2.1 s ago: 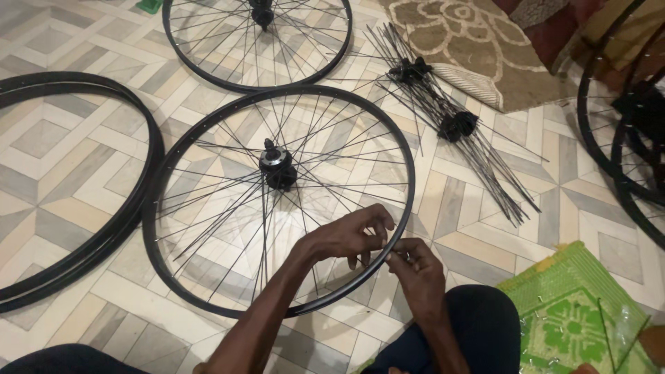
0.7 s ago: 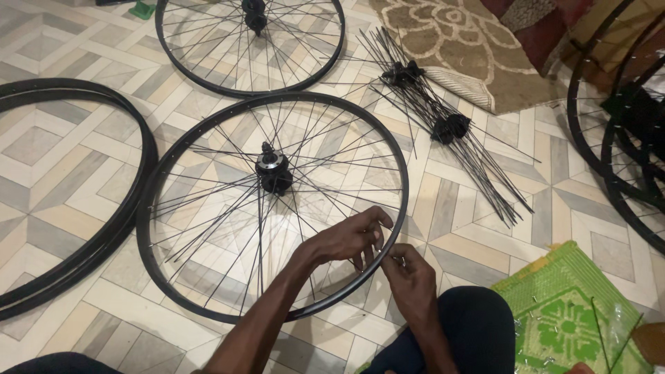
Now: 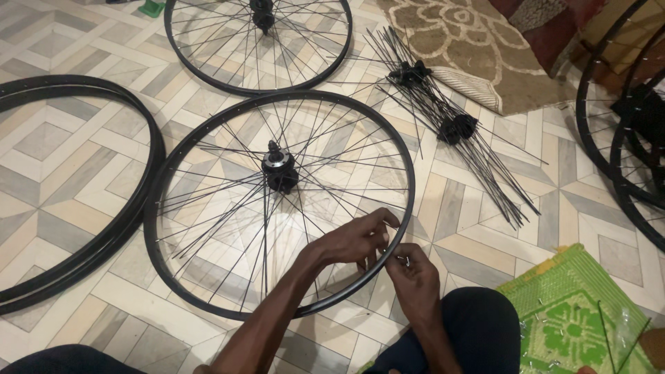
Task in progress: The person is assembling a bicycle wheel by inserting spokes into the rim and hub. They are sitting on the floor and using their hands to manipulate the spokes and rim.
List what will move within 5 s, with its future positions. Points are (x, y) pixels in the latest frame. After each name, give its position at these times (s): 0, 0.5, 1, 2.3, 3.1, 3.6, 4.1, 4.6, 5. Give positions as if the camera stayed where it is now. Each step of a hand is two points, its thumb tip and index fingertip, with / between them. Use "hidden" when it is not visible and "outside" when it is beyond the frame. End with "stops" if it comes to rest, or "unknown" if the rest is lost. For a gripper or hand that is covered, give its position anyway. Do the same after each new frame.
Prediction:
left hand: (381, 240)/(394, 226) (372, 241)/(391, 226) (384, 242)/(397, 226) (327, 205)/(326, 185) (265, 190)/(258, 168) (267, 198)/(262, 192) (267, 195)/(264, 192) (268, 197)/(267, 180) (239, 256)/(232, 246)
right hand: (388, 257)/(391, 253) (390, 261)/(393, 256) (389, 260)/(396, 250) (396, 251)/(394, 255) (399, 242)/(386, 251) (388, 247)/(387, 242) (386, 245)/(385, 245) (391, 243)/(388, 241) (385, 243)/(402, 227)

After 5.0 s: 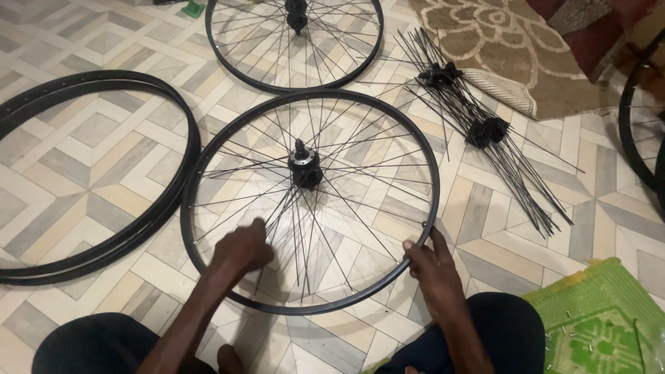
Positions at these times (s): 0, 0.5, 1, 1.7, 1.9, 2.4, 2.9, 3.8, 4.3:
left hand: (263, 247)/(257, 237) (241, 264)/(239, 264) (233, 271)/(231, 266) (294, 263)/(293, 234) (329, 275)/(319, 223) (374, 290)/(363, 255) (317, 199)/(323, 191) (329, 198)/(346, 186) (366, 204)/(344, 199)
right hand: (406, 244)/(424, 229) (405, 250)/(425, 231) (405, 251)/(420, 224) (403, 250)/(418, 226) (404, 250)/(418, 228) (403, 251)/(420, 226) (405, 247)/(418, 224) (406, 247)/(424, 230) (423, 240)/(414, 230)

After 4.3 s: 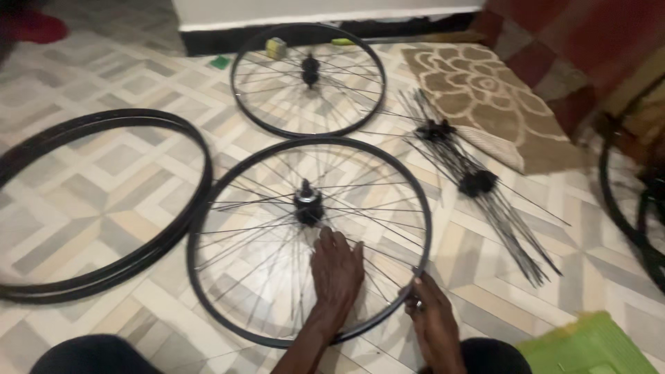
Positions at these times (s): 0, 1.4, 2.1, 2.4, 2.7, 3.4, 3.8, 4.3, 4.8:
left hand: (363, 244)/(343, 238) (400, 281)/(405, 275) (406, 283)/(403, 277) (406, 285)/(400, 276) (404, 285)/(401, 274) (404, 276)/(408, 266) (403, 278)/(407, 267) (403, 276)/(407, 265) (408, 274)/(407, 264)
right hand: (418, 284)/(410, 273) (428, 292)/(420, 285) (410, 297)/(415, 295) (411, 295)/(416, 291) (412, 294)/(417, 286) (408, 293)/(410, 287) (409, 294)/(411, 289) (407, 297)/(414, 288) (435, 302)/(429, 291)

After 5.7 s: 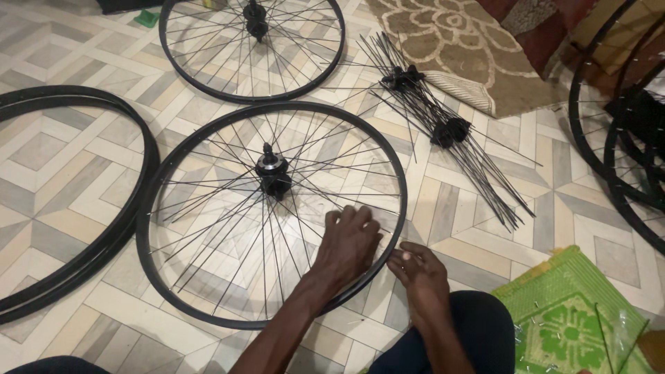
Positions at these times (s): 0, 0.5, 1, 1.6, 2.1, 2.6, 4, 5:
left hand: (379, 240)/(375, 230) (378, 243)/(379, 245) (378, 241)/(381, 235) (380, 238)/(382, 233) (379, 238)/(382, 233) (377, 239)/(378, 232) (383, 243)/(388, 227) (379, 240)/(390, 218)
right hand: (405, 253)/(400, 246) (414, 258)/(410, 254) (386, 265)/(390, 261) (391, 258)/(396, 254) (389, 255)/(397, 249) (386, 257)/(386, 254) (386, 257)/(390, 246) (385, 258)/(391, 250)

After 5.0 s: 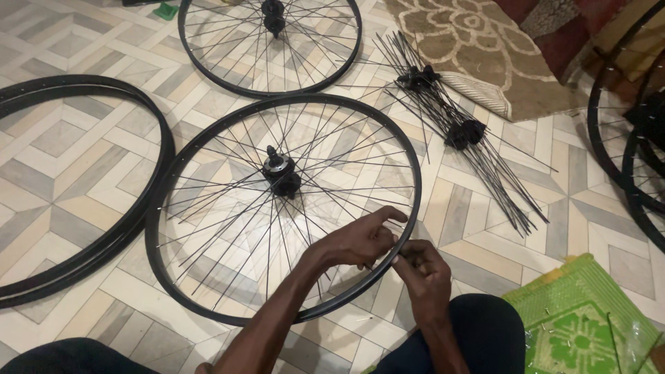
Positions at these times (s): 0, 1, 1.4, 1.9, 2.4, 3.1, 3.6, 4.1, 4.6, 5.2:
left hand: (390, 239)/(401, 217) (391, 244)/(402, 221) (381, 234)/(389, 214) (264, 203)/(263, 195) (283, 213)/(274, 208) (316, 226)/(317, 220) (335, 233)/(331, 229) (354, 253)/(339, 240) (370, 238)/(345, 221) (375, 230)/(350, 219)
right hand: (395, 258)/(400, 250) (395, 258)/(400, 254) (401, 258)/(401, 255) (402, 256)/(401, 255) (400, 256)/(400, 254) (425, 248)/(418, 244) (411, 272)/(400, 255) (423, 266)/(412, 251) (426, 255)/(425, 250) (410, 257)/(410, 248)

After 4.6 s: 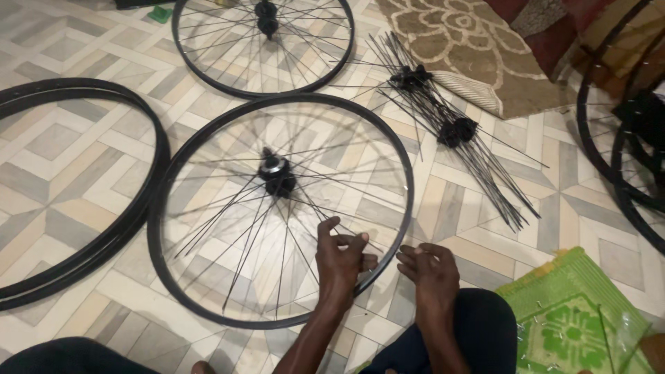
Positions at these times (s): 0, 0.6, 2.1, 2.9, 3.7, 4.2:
left hand: (365, 235)/(340, 220) (369, 228)/(345, 218) (388, 237)/(385, 235) (391, 237)/(395, 224) (390, 242)/(397, 217) (389, 235)/(393, 212)
right hand: (421, 252)/(419, 247) (405, 254)/(404, 245) (395, 252)/(395, 243) stops

